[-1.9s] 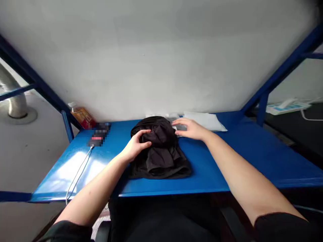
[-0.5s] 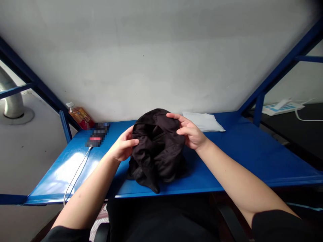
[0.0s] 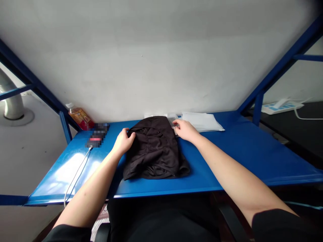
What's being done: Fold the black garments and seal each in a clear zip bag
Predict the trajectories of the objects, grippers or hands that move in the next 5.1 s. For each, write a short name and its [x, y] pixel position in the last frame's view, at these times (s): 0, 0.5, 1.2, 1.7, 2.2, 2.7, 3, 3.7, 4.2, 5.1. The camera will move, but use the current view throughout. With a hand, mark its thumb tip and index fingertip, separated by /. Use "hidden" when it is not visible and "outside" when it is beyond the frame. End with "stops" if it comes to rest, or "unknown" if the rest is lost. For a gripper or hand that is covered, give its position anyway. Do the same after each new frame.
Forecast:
black garment: [151, 148] [146, 149] [148, 149] [153, 147] [158, 152] stops
pile of black garments: [183, 168] [162, 165] [157, 163] [160, 160] stops
clear zip bag: [163, 116] [163, 116] [163, 123] [162, 115] [151, 127] [152, 127] [155, 125] [159, 127] [159, 131] [146, 128]
left hand: [134, 134]/[130, 129] [128, 133]/[122, 125] [144, 152]/[147, 145] [148, 145]/[148, 142] [150, 153]/[147, 157] [148, 157]/[140, 145] [152, 151]/[147, 135] [150, 144]/[156, 135] [151, 144]/[156, 139] [128, 128]/[130, 132]
right hand: [175, 127]/[171, 123] [167, 141]/[159, 132] [167, 120]/[164, 121] [185, 112]/[181, 116] [159, 132]/[163, 134] [161, 128]/[168, 126] [165, 128]/[167, 118] [153, 147]/[149, 144] [158, 141]/[154, 142] [166, 126]/[166, 128]

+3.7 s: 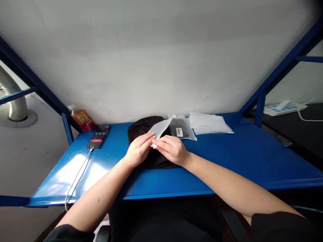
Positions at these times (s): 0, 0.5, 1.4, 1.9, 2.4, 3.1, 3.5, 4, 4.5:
black garment: hidden hidden hidden [153, 127] [162, 132] [155, 138] [156, 137] [157, 136] [154, 143]
clear zip bag: [160, 129] [160, 133] [147, 130] [151, 126] [160, 125] [212, 121] [211, 124] hidden hidden
left hand: [151, 146]/[157, 137] [152, 146]/[157, 141] [129, 129]/[131, 134] [140, 135]/[135, 128] [153, 142]/[150, 131] [148, 139]/[144, 133] [149, 140]/[145, 134] [149, 139]/[150, 133] [145, 135]/[146, 132]
right hand: [155, 148]/[150, 146] [159, 143]/[155, 143] [167, 128]/[167, 130] [170, 124]/[170, 122] [177, 118]/[172, 118] [219, 116]/[230, 112] [192, 121]/[197, 116] [180, 124]/[178, 120] [159, 152]/[155, 141]

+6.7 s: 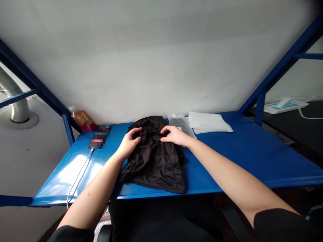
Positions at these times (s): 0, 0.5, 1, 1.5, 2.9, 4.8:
black garment: [153, 156] [150, 147] [162, 160] stops
clear zip bag: [181, 125] [181, 125] [176, 122] [149, 130] [157, 130] hidden
left hand: [141, 138]/[143, 128] [131, 130]/[125, 121] [150, 147]/[143, 133] [151, 148]/[152, 135] [145, 139]/[152, 135] [145, 137]/[144, 132]
right hand: [161, 140]/[161, 134] [169, 120]/[168, 114] [182, 127]/[177, 125] [165, 134]/[156, 131] [160, 135]/[158, 136] unknown

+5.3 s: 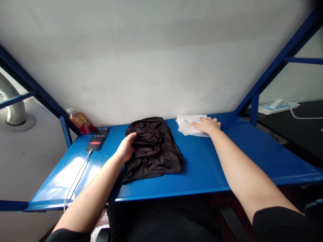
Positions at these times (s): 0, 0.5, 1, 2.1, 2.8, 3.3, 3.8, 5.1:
black garment: [147, 141] [148, 142] [148, 141] [148, 157] [148, 146] [148, 150] stops
stack of clear zip bags: [195, 126] [194, 123] [192, 123] [192, 123] [192, 123] [185, 119] [151, 132] [152, 131]
left hand: [138, 134]/[140, 134] [140, 136]/[138, 134] [144, 137]/[142, 130] [154, 147]/[152, 136] [132, 133]/[130, 128] [144, 141]/[136, 130] [132, 129]/[139, 130] [142, 135]/[139, 129]
right hand: [191, 122]/[201, 119] [174, 126]/[179, 119] [165, 137]/[160, 124] [149, 138]/[147, 131] [177, 124]/[173, 118] [193, 126]/[188, 124] [157, 141]/[154, 133] [162, 130]/[163, 128]

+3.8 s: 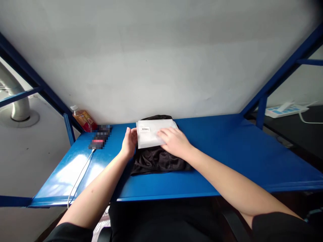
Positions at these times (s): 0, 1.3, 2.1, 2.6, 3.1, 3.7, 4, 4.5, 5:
black garment: [157, 156] [157, 156] [168, 147] [194, 141] [192, 141] [174, 145] [173, 145] [161, 147] [158, 145]
pile of black garments: [164, 161] [164, 161] [170, 152] [199, 142] [200, 138] stops
stack of clear zip bags: [156, 132] [157, 131] [131, 119] [151, 130] [153, 126] [149, 124] stops
left hand: [137, 128]/[143, 130] [146, 135]/[143, 129] [125, 128]/[122, 127] [140, 135]/[135, 130] [144, 136]/[142, 135] [153, 138]/[150, 131] [151, 138]/[150, 129] [140, 135]/[139, 125] [179, 175]/[183, 153]
right hand: [162, 142]/[158, 133] [167, 131]/[168, 128] [165, 143]/[165, 141] [181, 130]/[190, 134] [180, 130]/[179, 131] [177, 130]/[176, 121] [178, 131]/[175, 123] [177, 127]/[178, 123] [162, 136]/[160, 131]

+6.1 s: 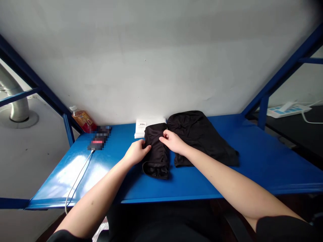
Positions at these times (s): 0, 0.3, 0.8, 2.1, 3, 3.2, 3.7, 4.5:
black garment: [156, 151] [158, 146] [153, 139] [143, 141] [155, 151] [151, 154] [156, 159] [153, 147]
left hand: [152, 145]/[146, 148] [151, 140]/[147, 131] [146, 142]/[146, 134] [136, 132]/[128, 124] [153, 147]/[147, 135] [153, 149]/[145, 138] [155, 170]/[155, 143] [148, 144]/[148, 140]
right hand: [159, 138]/[165, 140] [160, 133]/[167, 131] [160, 145]/[158, 123] [159, 154]/[170, 155] [158, 153]/[158, 144] [158, 158]/[155, 148] [159, 167]/[153, 143] [157, 155]/[156, 142]

